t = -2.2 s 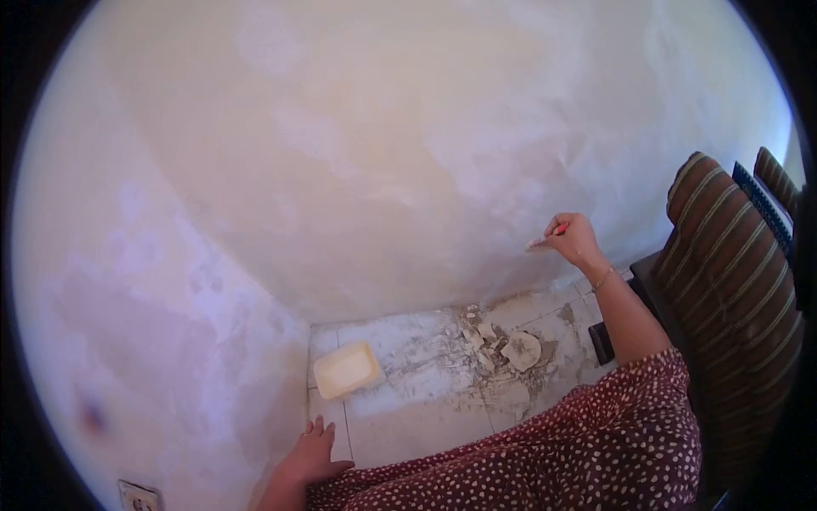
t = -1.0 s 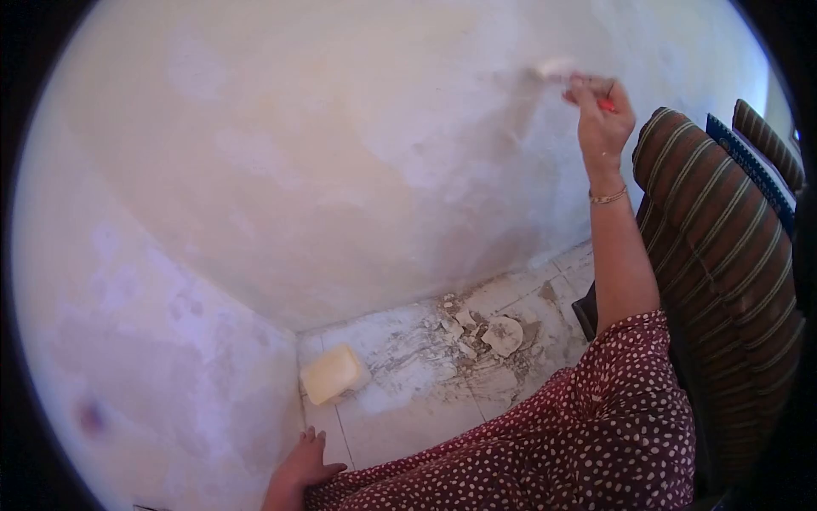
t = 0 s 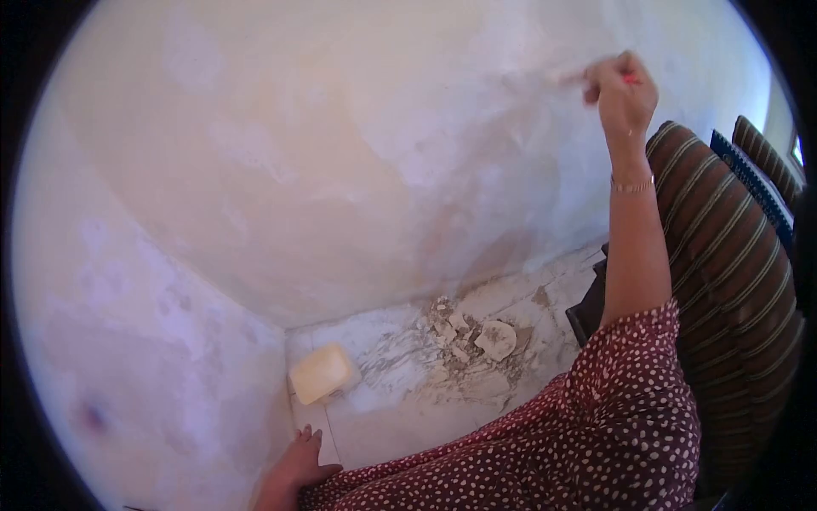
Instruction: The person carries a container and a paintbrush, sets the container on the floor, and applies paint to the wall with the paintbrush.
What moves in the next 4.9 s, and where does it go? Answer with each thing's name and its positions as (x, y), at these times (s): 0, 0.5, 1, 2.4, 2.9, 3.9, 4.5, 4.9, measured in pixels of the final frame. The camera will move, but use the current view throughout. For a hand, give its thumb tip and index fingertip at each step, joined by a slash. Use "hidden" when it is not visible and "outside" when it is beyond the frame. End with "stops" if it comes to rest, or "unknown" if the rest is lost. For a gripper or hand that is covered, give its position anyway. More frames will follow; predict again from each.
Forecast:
paintbrush with red-tipped handle: (587, 77) (563, 73) (521, 242) (529, 199) (522, 43) (446, 68) (415, 179) (410, 177)
right hand: (596, 66)/(598, 74) (587, 74)/(585, 73) (523, 238)/(526, 237) (536, 202)/(547, 205) (533, 51)/(545, 62) (458, 93)/(464, 90) (429, 168)/(432, 169) (422, 200)/(416, 197)

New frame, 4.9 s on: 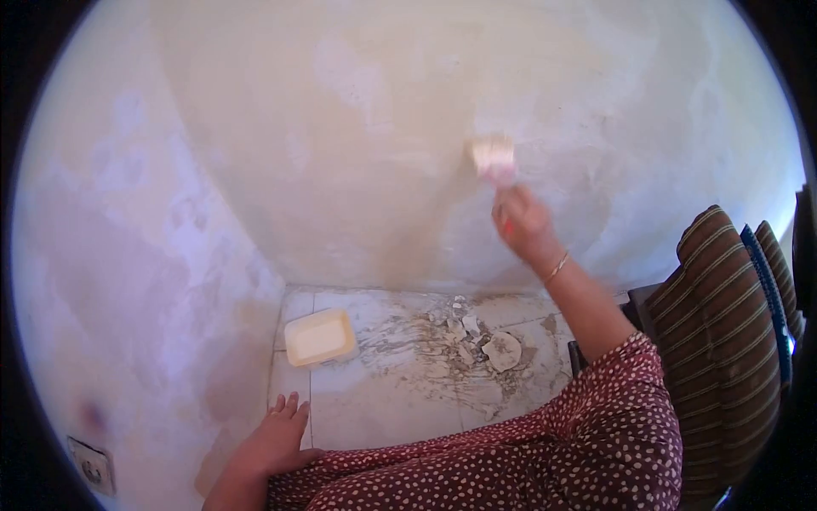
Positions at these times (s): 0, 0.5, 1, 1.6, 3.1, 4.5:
paintbrush with red-tipped handle: (499, 176) (469, 162) (457, 247) (424, 50) (331, 186) (310, 324)
left hand: (322, 455)/(302, 404) (315, 457)/(298, 407) (313, 459)/(295, 408) (305, 462)/(284, 407) (303, 487)/(275, 421) (295, 477)/(268, 414)
right hand: (503, 201)/(500, 197) (481, 161)/(495, 162) (458, 267)/(456, 263) (424, 75)/(433, 76) (330, 181)/(339, 177) (309, 322)/(315, 321)

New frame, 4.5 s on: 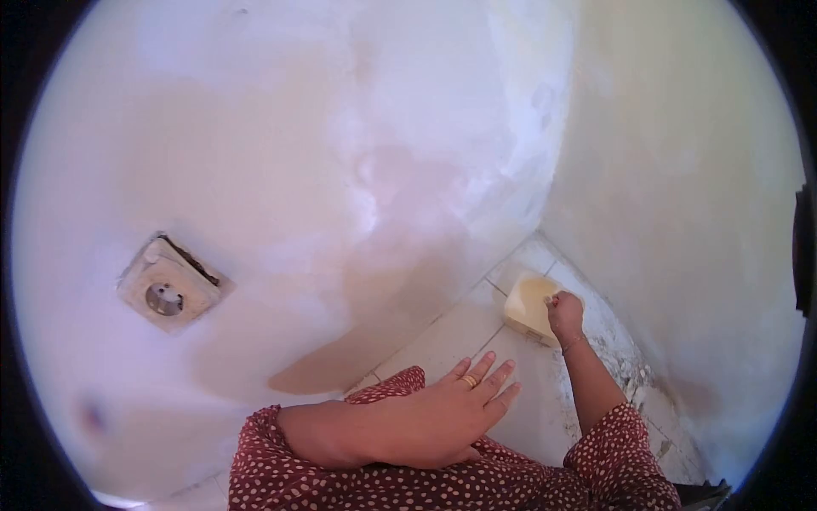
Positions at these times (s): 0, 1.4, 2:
paintbrush with red-tipped handle: (550, 301) (589, 312) (613, 256)
left hand: (474, 444)/(511, 384) (497, 430)/(512, 388) (492, 442)/(513, 392)
right hand: (551, 300)/(556, 303) (612, 318)/(609, 319) (648, 267)/(643, 266)

